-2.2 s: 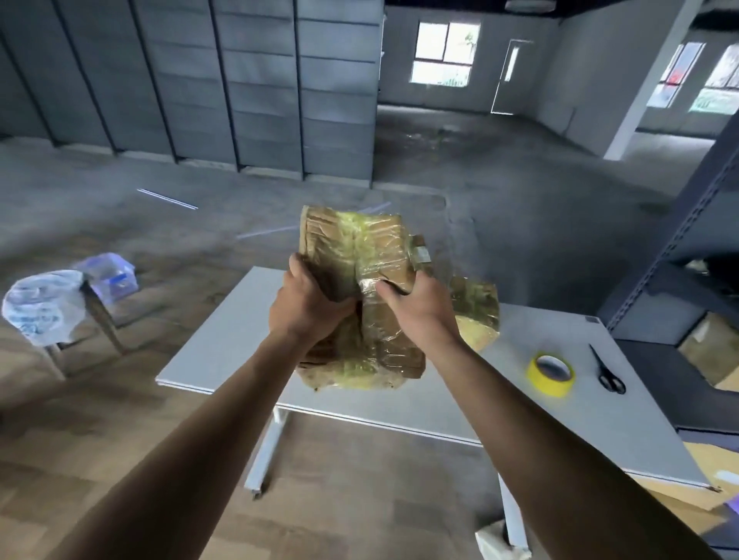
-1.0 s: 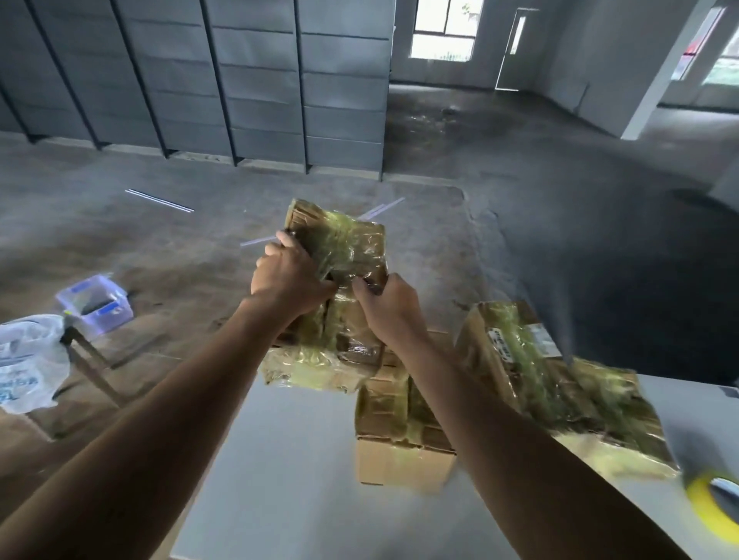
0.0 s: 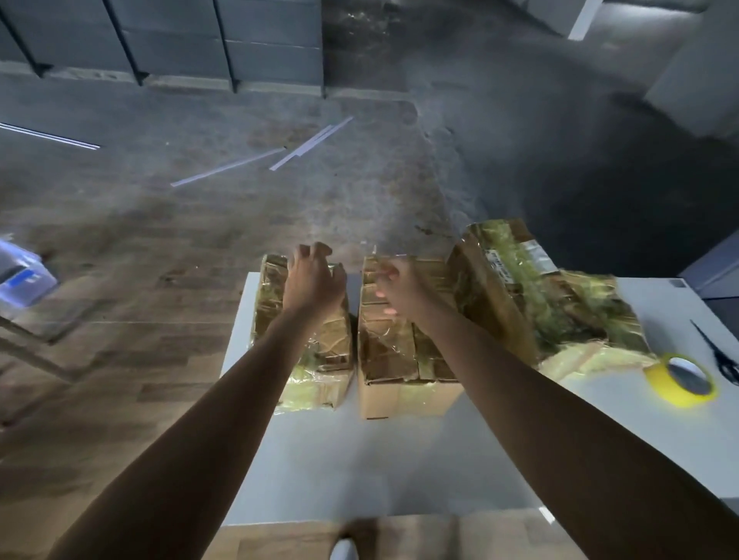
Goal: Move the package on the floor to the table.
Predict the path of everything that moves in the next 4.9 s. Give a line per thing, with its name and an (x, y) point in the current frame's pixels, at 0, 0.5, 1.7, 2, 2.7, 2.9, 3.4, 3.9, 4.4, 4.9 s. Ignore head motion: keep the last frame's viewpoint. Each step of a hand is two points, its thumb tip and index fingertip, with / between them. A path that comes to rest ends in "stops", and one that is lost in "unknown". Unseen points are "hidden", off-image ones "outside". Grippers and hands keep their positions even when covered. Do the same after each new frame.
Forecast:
small narrow tape-covered package: hidden hidden (705, 551) (705, 551) (705, 551) (705, 551) (689, 555) outside outside outside
left hand: (336, 266)/(330, 249) (510, 328)/(500, 320) outside outside outside (694, 553)/outside (702, 559)/(677, 554) outside outside outside
right hand: (374, 274)/(375, 268) (546, 343)/(532, 342) outside outside outside outside outside outside outside outside

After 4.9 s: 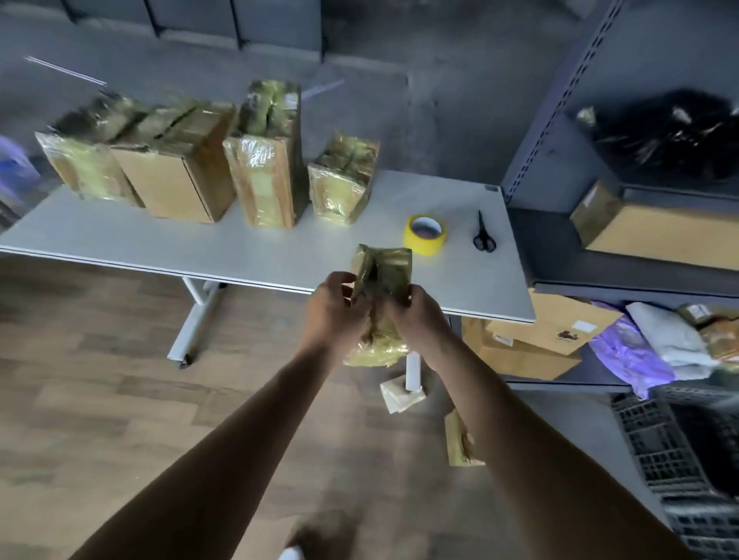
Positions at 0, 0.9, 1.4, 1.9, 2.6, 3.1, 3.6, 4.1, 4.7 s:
small narrow tape-covered package: (379, 303) (412, 156) (400, 186) (393, 187) stops
left hand: (366, 290)/(361, 280) (408, 146)/(411, 133) (388, 170)/(387, 173) (388, 173)/(388, 170) (392, 248)/(402, 243) (477, 371)/(485, 366) (504, 436)/(510, 437) (475, 446)/(478, 441) (472, 463)/(467, 442)
right hand: (377, 289)/(387, 300) (418, 140)/(422, 157) (402, 166)/(417, 179) (415, 171)/(417, 179) (428, 238)/(426, 242) (504, 362)/(494, 363) (527, 455)/(518, 455) (487, 457)/(479, 461) (476, 449)/(470, 453)

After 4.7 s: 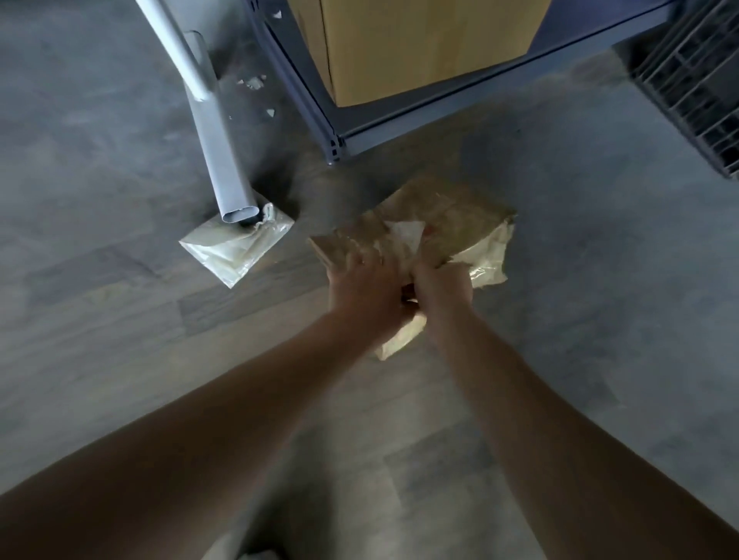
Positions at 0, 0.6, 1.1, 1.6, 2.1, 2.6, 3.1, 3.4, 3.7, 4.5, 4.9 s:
crumpled box with open flaps: (416, 254) (187, 348) hidden hidden hidden hidden hidden hidden hidden hidden hidden

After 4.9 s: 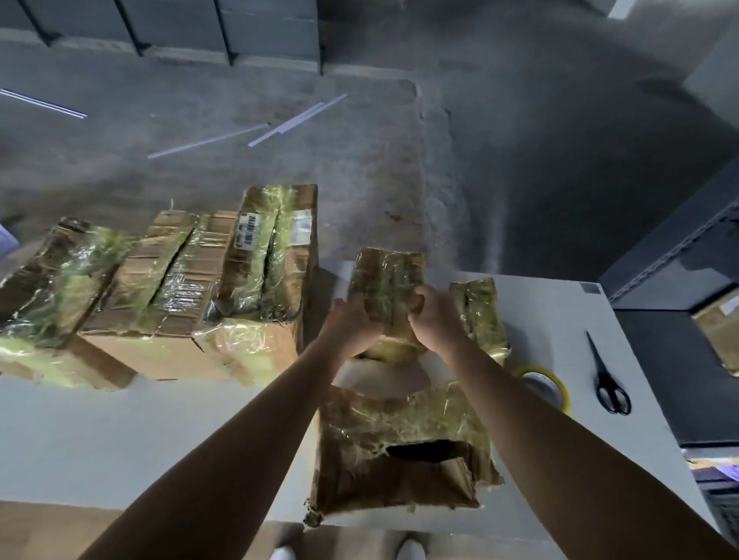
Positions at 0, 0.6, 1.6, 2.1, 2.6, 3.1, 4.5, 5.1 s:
small taped cardboard box: (387, 300) (352, 294) stops
small narrow tape-covered package: (480, 319) (476, 323) (409, 299) stops
crumpled box with open flaps: (402, 450) (402, 450) (398, 443) (379, 424) (369, 412) (389, 417) (375, 420) (378, 422)
left hand: (374, 329)/(366, 298) (447, 325)/(445, 311) (397, 413)/(392, 361) (365, 412)/(368, 366) (394, 449)/(397, 424) (390, 447)/(397, 420) (390, 454)/(402, 431) (421, 442)/(418, 434)
right hand: (413, 312)/(418, 287) (481, 310)/(484, 295) (416, 319)/(419, 324) (402, 391)/(412, 361) (409, 398)/(410, 354) (414, 400)/(416, 349) (431, 408)/(416, 346) (424, 421)/(418, 349)

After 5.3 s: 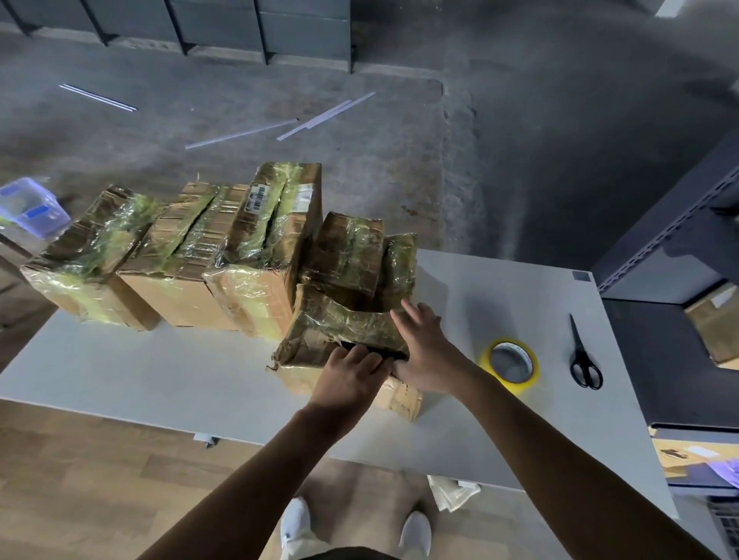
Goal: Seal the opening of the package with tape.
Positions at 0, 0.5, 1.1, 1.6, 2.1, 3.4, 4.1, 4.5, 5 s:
crumpled box with open flaps: (346, 350) (363, 351) (363, 351) (363, 351) (363, 351) (352, 357) (357, 362) (354, 378) (353, 367)
yellow tape roll: (509, 365) (509, 365) (510, 360) (486, 305) (407, 298) (425, 309) (443, 318) (437, 310) (393, 307)
left hand: (375, 368)/(385, 363) (460, 380)/(452, 366) (494, 378)/(497, 380) (467, 326)/(460, 313) (390, 302)/(399, 296) (390, 364)/(382, 360) (372, 323)/(374, 306) (362, 348)/(342, 333) (325, 358)/(329, 390)
right hand: (388, 359)/(392, 304) (462, 340)/(458, 322) (495, 374)/(495, 363) (491, 330)/(497, 314) (425, 328)/(425, 307) (426, 318)/(418, 306) (444, 327)/(438, 323) (442, 317)/(431, 313) (399, 310)/(389, 308)

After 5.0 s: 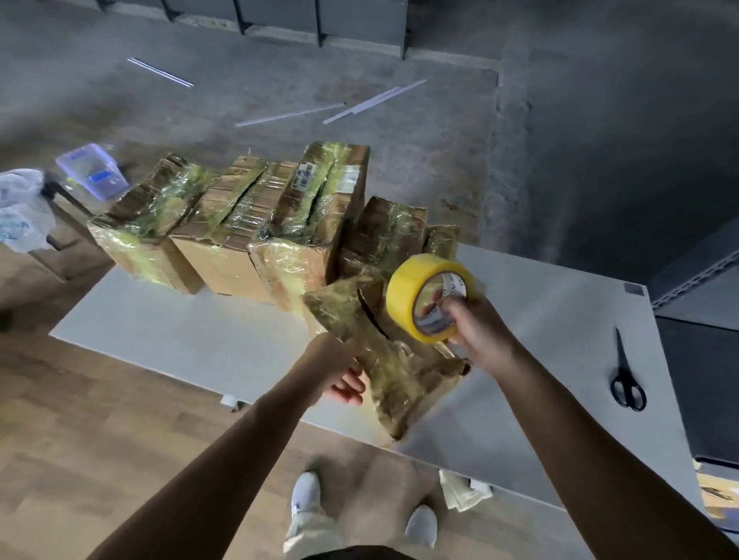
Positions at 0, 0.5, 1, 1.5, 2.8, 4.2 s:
yellow tape roll: (431, 298) (437, 299) (437, 296) (423, 288) (428, 276) (421, 278)
left hand: (357, 340)/(358, 372) (360, 336)/(339, 282) (361, 350)/(327, 276) (357, 355)/(355, 315) (359, 310)/(364, 302) (363, 348)/(376, 330)
right hand: (438, 301)/(427, 298) (446, 303)/(432, 310) (453, 291)/(446, 298) (438, 286)/(432, 294) (439, 280)/(430, 285) (439, 280)/(435, 282)

